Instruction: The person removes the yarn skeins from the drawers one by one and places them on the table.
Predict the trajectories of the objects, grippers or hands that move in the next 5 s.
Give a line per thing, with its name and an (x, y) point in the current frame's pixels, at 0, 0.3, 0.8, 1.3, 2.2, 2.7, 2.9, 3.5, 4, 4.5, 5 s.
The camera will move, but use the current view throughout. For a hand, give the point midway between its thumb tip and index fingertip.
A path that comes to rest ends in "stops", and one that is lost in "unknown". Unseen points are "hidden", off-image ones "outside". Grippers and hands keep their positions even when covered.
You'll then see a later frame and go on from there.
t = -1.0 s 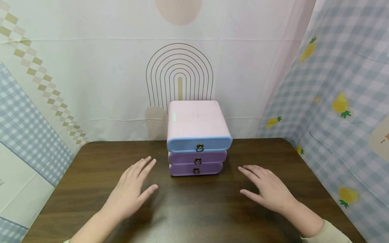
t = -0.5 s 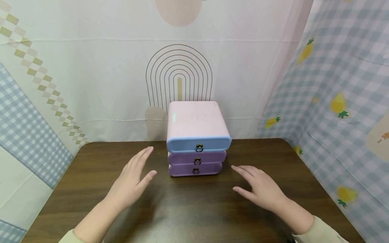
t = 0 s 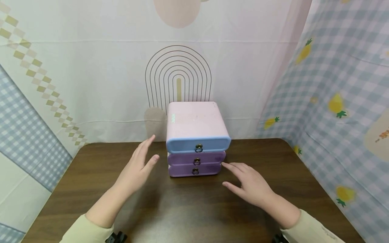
left hand: (157, 146) (160, 139) (164, 131) (168, 128) stops
right hand: (224, 173) (218, 170) (211, 163) (207, 159) (203, 155) (198, 156) (197, 155) (197, 154) (197, 154) (197, 155) (198, 158)

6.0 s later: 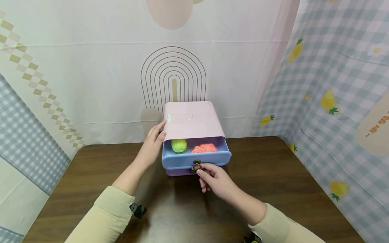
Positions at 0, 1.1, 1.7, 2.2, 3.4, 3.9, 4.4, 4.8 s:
right hand: (197, 170) (198, 185) (198, 186) (198, 187) (214, 183) (224, 166) (221, 155) (213, 154)

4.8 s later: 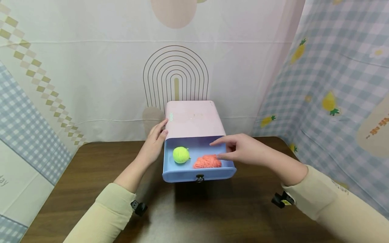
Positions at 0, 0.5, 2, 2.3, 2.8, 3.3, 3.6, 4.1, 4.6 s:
coral yarn skein: (208, 162) (207, 162) (209, 155) (213, 148) (228, 140) (242, 143) (244, 156) (243, 166) (243, 167)
right hand: (215, 153) (211, 163) (211, 157) (216, 149) (231, 142) (245, 146) (247, 157) (246, 166) (244, 166)

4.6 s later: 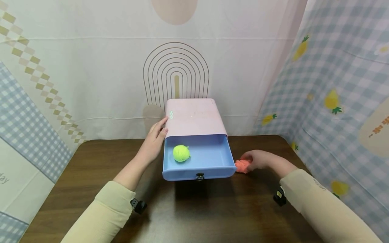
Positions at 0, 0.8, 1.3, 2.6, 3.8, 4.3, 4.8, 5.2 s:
neon green yarn ball: (181, 153) (181, 153) (181, 153) (181, 153) (182, 155) (185, 148) (201, 135) (229, 128)
right hand: (245, 165) (246, 143) (228, 137) (185, 154) (182, 155) (187, 148) (203, 137) (230, 131)

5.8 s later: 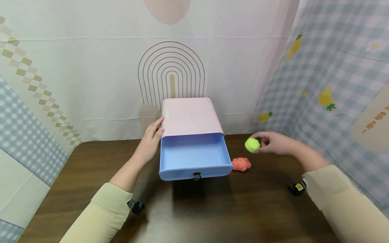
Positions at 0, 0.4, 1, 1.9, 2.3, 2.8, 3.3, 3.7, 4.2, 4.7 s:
neon green yarn ball: (253, 145) (256, 159) (256, 162) stops
right hand: (253, 145) (258, 159) (257, 162) (258, 159) (255, 166) (242, 177) (231, 188) (222, 193) (212, 191) (207, 191)

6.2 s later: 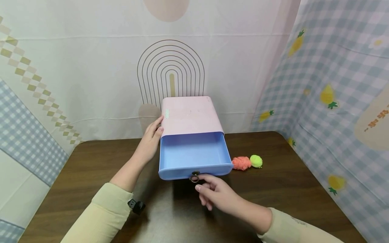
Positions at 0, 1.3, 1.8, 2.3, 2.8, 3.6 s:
blue plastic drawer with ring pull: (194, 157) (195, 156) (195, 152) (194, 146) (193, 141) (193, 140)
right hand: (196, 183) (195, 179) (195, 171) (194, 158) (192, 150) (193, 151)

